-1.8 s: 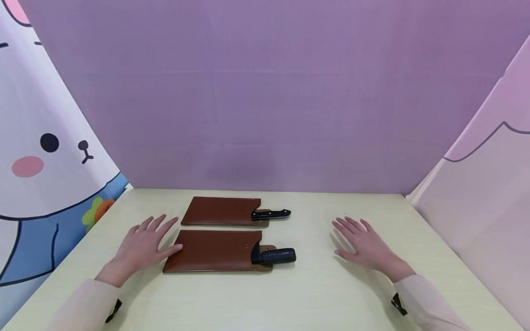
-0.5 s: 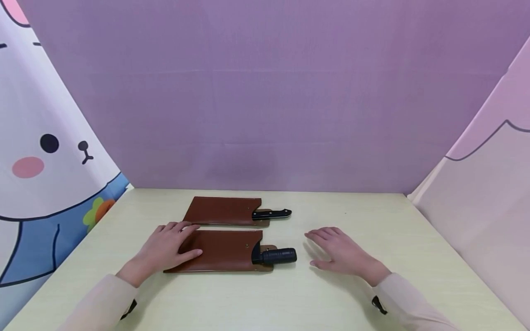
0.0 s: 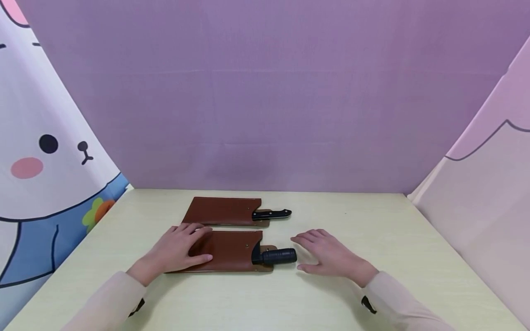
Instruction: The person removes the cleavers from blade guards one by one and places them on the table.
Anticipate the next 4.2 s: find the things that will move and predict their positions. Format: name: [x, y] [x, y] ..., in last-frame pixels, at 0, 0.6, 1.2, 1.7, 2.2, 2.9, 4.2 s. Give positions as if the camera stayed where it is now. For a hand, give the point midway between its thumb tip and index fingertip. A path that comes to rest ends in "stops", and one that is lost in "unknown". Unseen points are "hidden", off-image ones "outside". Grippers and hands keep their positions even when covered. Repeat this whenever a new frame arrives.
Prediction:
left hand: [210, 243] [219, 250] [221, 255] stops
right hand: [293, 253] [279, 256] [271, 258] stops

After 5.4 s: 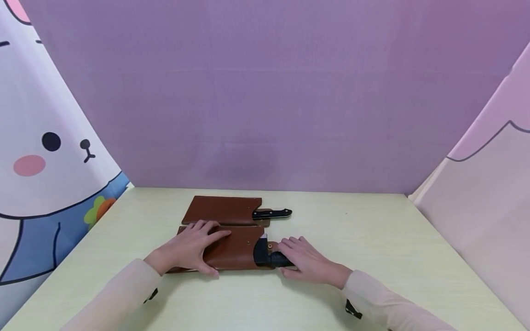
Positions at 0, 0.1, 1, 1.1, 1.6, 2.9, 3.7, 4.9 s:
black-bladed cleaver: [261, 254] [261, 254] [265, 252] [266, 252] [270, 252] [283, 252] [291, 255] [299, 254]
left hand: [223, 253] [223, 253] [220, 253] [220, 252] [219, 252] [215, 253] stops
right hand: [275, 262] [277, 261] [284, 261] [285, 261] [289, 261] [303, 262] [312, 264] [321, 266]

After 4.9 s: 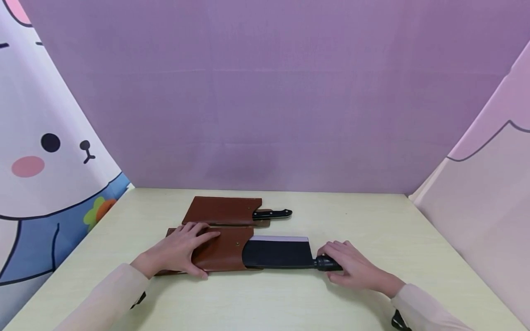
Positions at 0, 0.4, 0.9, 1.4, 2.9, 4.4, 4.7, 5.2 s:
black-bladed cleaver: [299, 255] [301, 255] [304, 255] [308, 255] [329, 256] stops
right hand: [321, 267] [324, 266] [328, 267] [332, 268] [355, 268] stops

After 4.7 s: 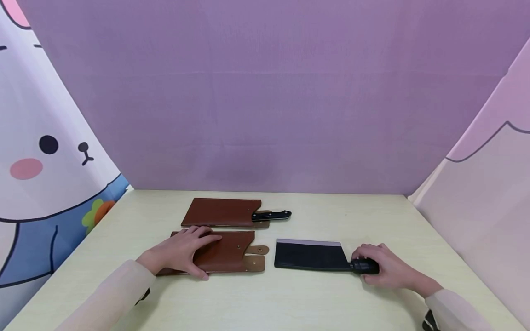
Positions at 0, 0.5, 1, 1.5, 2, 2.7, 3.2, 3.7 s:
left hand: [213, 257] [213, 257] [213, 257] [215, 253] [218, 246] [223, 231] [225, 220] [227, 212]
right hand: [358, 270] [357, 270] [355, 269] [346, 257] [329, 248] [307, 233] [294, 222] [282, 214]

